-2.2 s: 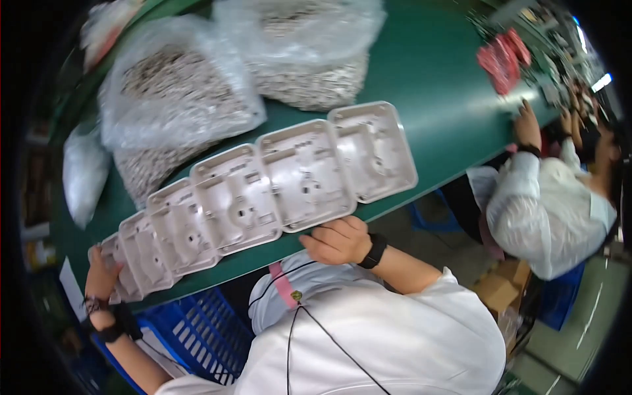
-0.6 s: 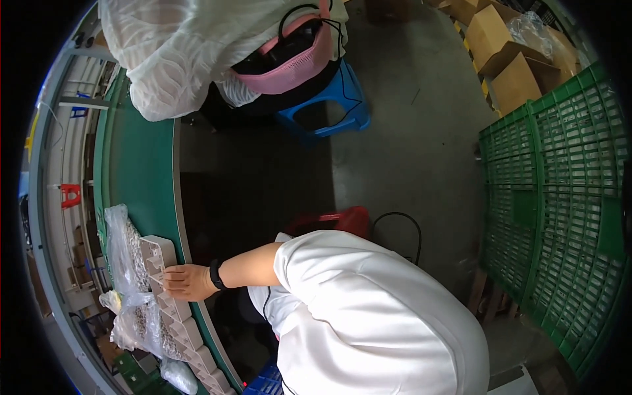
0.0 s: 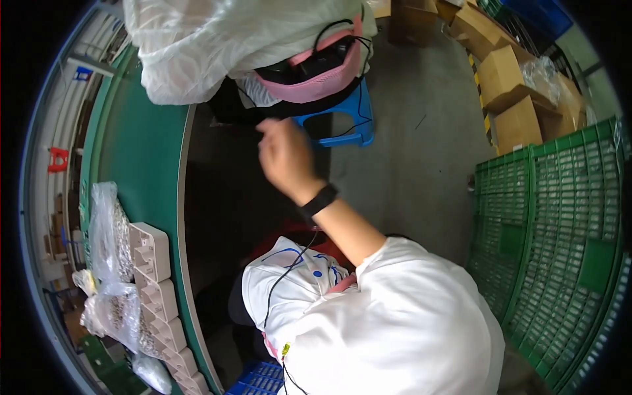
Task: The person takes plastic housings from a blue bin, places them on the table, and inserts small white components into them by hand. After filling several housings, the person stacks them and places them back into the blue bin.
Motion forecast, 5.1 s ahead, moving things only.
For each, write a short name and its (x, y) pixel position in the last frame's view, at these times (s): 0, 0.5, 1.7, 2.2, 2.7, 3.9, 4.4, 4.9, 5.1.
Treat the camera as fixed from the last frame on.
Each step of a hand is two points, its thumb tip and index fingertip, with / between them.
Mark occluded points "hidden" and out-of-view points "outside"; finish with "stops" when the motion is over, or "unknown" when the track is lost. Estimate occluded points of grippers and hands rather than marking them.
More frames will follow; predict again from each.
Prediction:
right hand: (263, 145)/(259, 132) (305, 99)/(310, 80) (336, 173)/(339, 146) (341, 179)/(342, 158) (231, 302)/(224, 306) (156, 302)/(147, 293) (201, 310)/(182, 320) (189, 317)/(183, 311) (178, 302)/(172, 303)

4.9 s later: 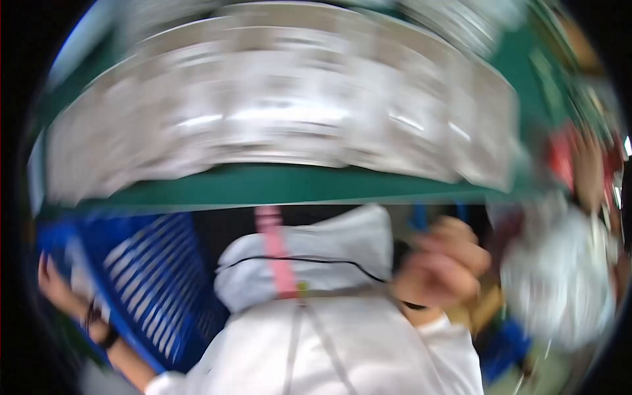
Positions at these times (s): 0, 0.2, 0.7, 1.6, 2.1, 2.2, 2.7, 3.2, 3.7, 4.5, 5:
white plastic housing: hidden hidden (170, 386) hidden hidden hidden hidden hidden (73, 160) (54, 168) (54, 168)
left hand: (51, 270)/(45, 263) (60, 313)/(54, 309) (183, 378)/(166, 378) (49, 247)/(40, 231) (59, 167)/(50, 159) (60, 162)/(50, 154) (59, 162)/(48, 159) (58, 158)/(50, 155) (64, 175)/(57, 158) unknown
right hand: (412, 263)/(430, 261) (428, 227)/(436, 221) (303, 200)/(295, 180) (487, 186)/(515, 178) (486, 154)/(493, 145) (487, 151)/(493, 144) (492, 152)/(497, 144) (495, 162)/(497, 150) (503, 170)/(490, 160) (500, 163)/(496, 152) (484, 164)/(485, 153)

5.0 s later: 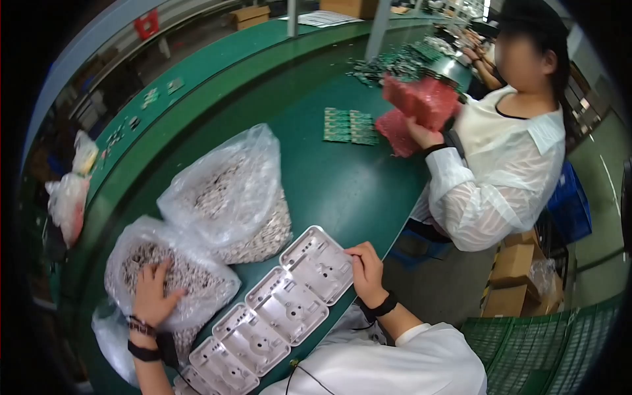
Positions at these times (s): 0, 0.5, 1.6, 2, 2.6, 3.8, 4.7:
handful of small white components: hidden (156, 254) (242, 288) (246, 326) (262, 348) hidden hidden
small white button strip: hidden hidden hidden hidden (271, 313) (307, 323) hidden
left hand: (180, 291)/(163, 256) (185, 281)/(165, 249) (219, 261)/(239, 258) (219, 308)/(241, 304) (259, 331)/(265, 331) (305, 334)/(291, 325) (214, 343)/(221, 341)
right hand: (357, 256)/(350, 252) (357, 256)/(350, 253) (309, 317)/(313, 276) (261, 367)/(240, 335) (272, 320)/(266, 304) (315, 323)/(312, 311) (326, 229)/(317, 226)

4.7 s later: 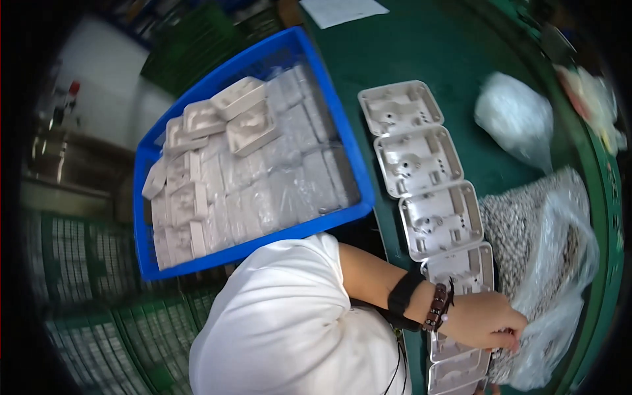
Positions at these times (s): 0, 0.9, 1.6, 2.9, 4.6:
handful of small white components: hidden (484, 327) hidden (487, 263) hidden
small white button strip: hidden (469, 343) (476, 381) hidden hidden
left hand: (511, 347)/(503, 341) (489, 340)/(482, 333) (472, 373)/(484, 368) (510, 259)/(490, 268) (483, 258)/(484, 253)
right hand: (472, 393)/(478, 387) (455, 344)/(474, 347) (469, 380)/(481, 380) (473, 361)/(476, 362) (486, 286)/(495, 287)

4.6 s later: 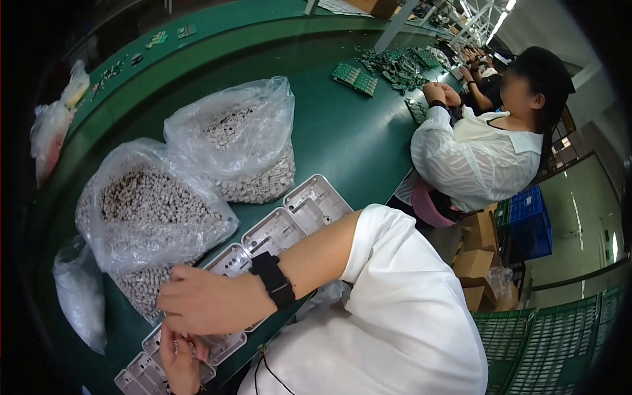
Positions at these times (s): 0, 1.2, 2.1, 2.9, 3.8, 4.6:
handful of small white components: hidden hidden (166, 349) (150, 335) (152, 337) (243, 314)
few small white buttons: hidden hidden hidden (227, 132) (263, 97) (273, 258)
left hand: (178, 331)/(178, 312) (212, 337)/(208, 331) (152, 333)/(161, 330) (139, 318)/(144, 314) (138, 319)/(143, 317) (258, 307)/(245, 301)
right hand: (191, 331)/(187, 322) (207, 326)/(191, 320) (243, 257)/(236, 256) (230, 134)/(222, 129) (265, 84)/(253, 92) (265, 268)/(265, 263)

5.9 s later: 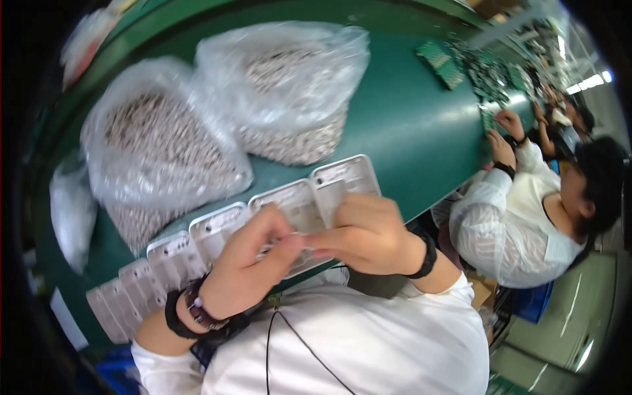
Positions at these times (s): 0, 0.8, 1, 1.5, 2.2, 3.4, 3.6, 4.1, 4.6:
small white button piece: (298, 238) (318, 179) (316, 183) (316, 182) hidden hidden hidden hidden hidden
small white button piece: hidden hidden hidden hidden (338, 192) (264, 203) (260, 196) (263, 205) hidden
left hand: (297, 233)/(286, 243) (310, 237)/(321, 216) (309, 237)/(320, 217) (308, 237)/(319, 217) (318, 214)/(320, 181) (246, 222)/(257, 195) (258, 257)/(264, 235) (251, 267)/(266, 242) (221, 275)/(221, 252)
right hand: (318, 253)/(313, 242) (336, 176)/(330, 174) (338, 178)/(329, 179) (337, 177)/(326, 179) (333, 214)/(300, 143) (276, 205)/(266, 195) (282, 195)/(275, 191) (284, 204)/(277, 201) (224, 217)/(200, 207)

